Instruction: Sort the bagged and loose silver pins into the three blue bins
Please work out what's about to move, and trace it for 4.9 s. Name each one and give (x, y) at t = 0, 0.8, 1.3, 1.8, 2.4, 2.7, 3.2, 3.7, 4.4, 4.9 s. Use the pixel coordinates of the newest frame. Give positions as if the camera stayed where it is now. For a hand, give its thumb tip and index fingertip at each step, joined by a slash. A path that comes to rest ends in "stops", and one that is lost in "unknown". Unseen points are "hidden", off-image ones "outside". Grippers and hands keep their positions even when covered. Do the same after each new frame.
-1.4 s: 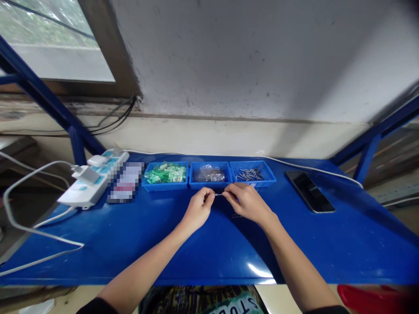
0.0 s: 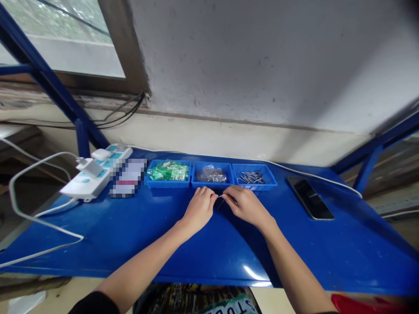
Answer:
silver pin: hidden hidden hidden hidden hidden hidden (207, 196) (213, 192) (239, 182) hidden
silver pin: hidden hidden hidden hidden hidden hidden hidden hidden (215, 197) (218, 206)
left hand: (215, 195)/(214, 201) (218, 196)/(221, 200) (239, 214)/(239, 200) (216, 207)/(224, 204) (218, 203)/(219, 198) (209, 201)/(213, 200) (202, 194)/(204, 200) (206, 204)/(207, 207) (210, 199)/(210, 198) (215, 204)/(217, 204)
right hand: (225, 195)/(225, 200) (228, 195)/(227, 198) (269, 191)/(262, 197) (248, 198)/(242, 201) (228, 201)/(227, 197) (222, 204)/(222, 198) (212, 198)/(213, 200) (221, 198)/(220, 195) (240, 186)/(240, 183) (234, 186)/(236, 189)

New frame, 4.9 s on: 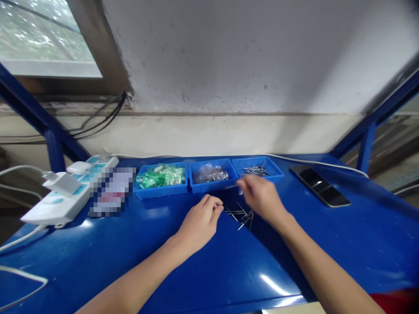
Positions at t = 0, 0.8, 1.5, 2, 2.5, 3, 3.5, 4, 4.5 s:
silver pin: (225, 207) (217, 198) hidden hidden hidden hidden hidden hidden hidden
silver pin: hidden hidden (199, 207) (220, 206) (248, 175) hidden hidden hidden hidden
silver pin: hidden hidden hidden (280, 264) (286, 256) (226, 201) hidden hidden hidden
silver pin: hidden hidden hidden (217, 218) (217, 218) (217, 218) (217, 218) (220, 217) (221, 204)
left hand: (220, 205)/(223, 206) (211, 194)/(211, 202) (193, 205)/(194, 208) (213, 206)/(212, 211) (289, 271)/(279, 256) (219, 197)/(223, 204) (215, 201)/(215, 206) (222, 219)/(220, 217) (217, 198)/(218, 210)
right hand: (240, 181)/(241, 184) (219, 201)/(215, 201) (218, 210)/(215, 201) (229, 203)/(228, 203) (255, 172)/(254, 169) (230, 204)/(226, 204) (236, 193)/(235, 189) (256, 173)/(258, 172) (224, 209)/(224, 208)

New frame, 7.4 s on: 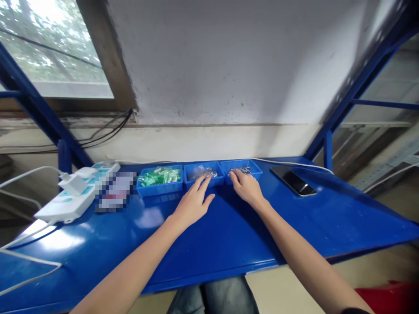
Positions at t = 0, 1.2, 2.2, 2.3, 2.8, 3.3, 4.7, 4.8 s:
blue plastic bin: (204, 174) (206, 180) (211, 169) (212, 168) (216, 162) (214, 167) (196, 167) (200, 161)
clear bags of pins: (203, 173) (206, 178) (212, 168) (212, 167) (216, 164) (219, 180) (211, 195) (211, 195)
bunch of loose silver pins: (243, 170) (244, 175) (238, 170) (238, 171) (239, 170) (234, 171) (239, 190) (239, 190)
left hand: (212, 193)/(213, 177) (202, 191)/(202, 189) unknown
right hand: (233, 170)/(234, 170) (260, 170)/(257, 170) (255, 164)/(257, 165) (254, 164)/(256, 167) (253, 164)/(259, 166) (241, 171)/(249, 167) (259, 180)/(255, 168) (260, 180)/(255, 168)

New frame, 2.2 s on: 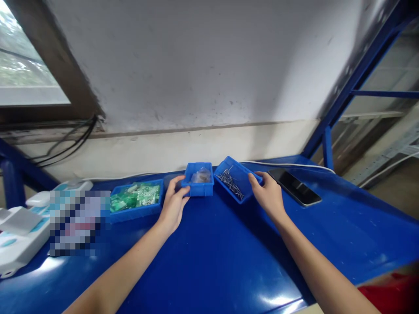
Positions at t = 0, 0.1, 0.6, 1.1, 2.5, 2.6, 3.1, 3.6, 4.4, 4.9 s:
blue plastic bin: (200, 183) (201, 182) (205, 175) (202, 184) (177, 189) (182, 179) (190, 167) (195, 171) (194, 175) (191, 174)
blue plastic bin: (234, 180) (235, 180) (236, 181) (232, 182) (236, 186) (238, 187) (248, 164) (231, 165) stops
clear bags of pins: (201, 182) (201, 180) (206, 177) (210, 198) (201, 218) stops
bunch of green pin bags: (136, 197) (136, 197) (136, 197) (136, 197) (136, 197) (136, 197) (136, 197) (136, 197) (136, 197) (146, 193)
bunch of loose silver pins: (231, 183) (231, 184) (232, 184) (226, 185) (234, 205) stops
right hand: (251, 174)/(253, 174) (250, 174)/(253, 175) (248, 175)/(255, 175) (234, 186)/(244, 178) (257, 194)/(251, 180) (258, 194)/(251, 180) (260, 160)/(265, 152) (244, 162)/(245, 158) (248, 166)/(245, 161) (255, 162)/(257, 158)

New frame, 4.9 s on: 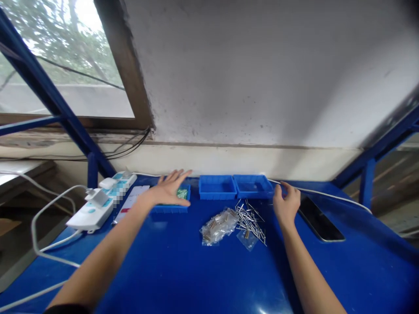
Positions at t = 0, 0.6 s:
blue plastic bin: (173, 197) (209, 220)
bunch of green pin bags: (178, 194) (208, 220)
left hand: (192, 204)/(193, 172) (204, 245)/(210, 206)
right hand: (278, 186)/(281, 182) (222, 213)/(227, 196)

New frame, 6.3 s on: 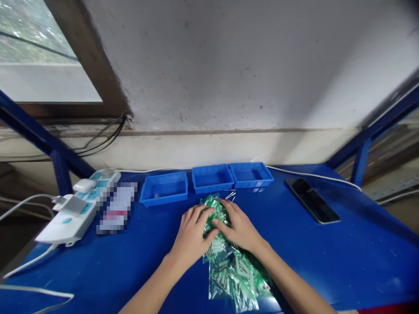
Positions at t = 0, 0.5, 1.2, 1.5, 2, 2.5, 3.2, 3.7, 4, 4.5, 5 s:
clear bags of pins: hidden hidden (185, 262) (185, 257) (187, 248) (187, 248) (187, 248) (187, 248) (187, 248) (187, 248) hidden
bunch of green pin bags: (230, 255) (224, 247) (222, 238) (215, 240) (223, 245) (223, 245) (223, 245) (223, 245) (223, 245) (223, 245) (227, 242)
small green pin bag: hidden hidden hidden hidden (214, 196) (226, 193) (207, 210) (209, 203) (179, 186) (170, 183) (170, 183)
left hand: (214, 228)/(216, 210) (209, 220)/(212, 213) (207, 244)/(204, 239) (196, 231)/(195, 236) (186, 208)/(187, 198) (190, 193)/(192, 178) (198, 207)/(198, 196) (204, 213)/(212, 211) (174, 191)/(173, 185) (204, 214)/(207, 209) (215, 226)/(216, 225)
right hand: (216, 219)/(218, 198) (231, 303)/(228, 250) (226, 264)/(228, 237) (211, 238)/(213, 217) (216, 198)/(220, 189) (232, 191)/(232, 190) (215, 218)/(206, 216) (220, 209)/(212, 205) (226, 211)/(215, 203) (238, 206)/(228, 205) (231, 213)/(227, 211)

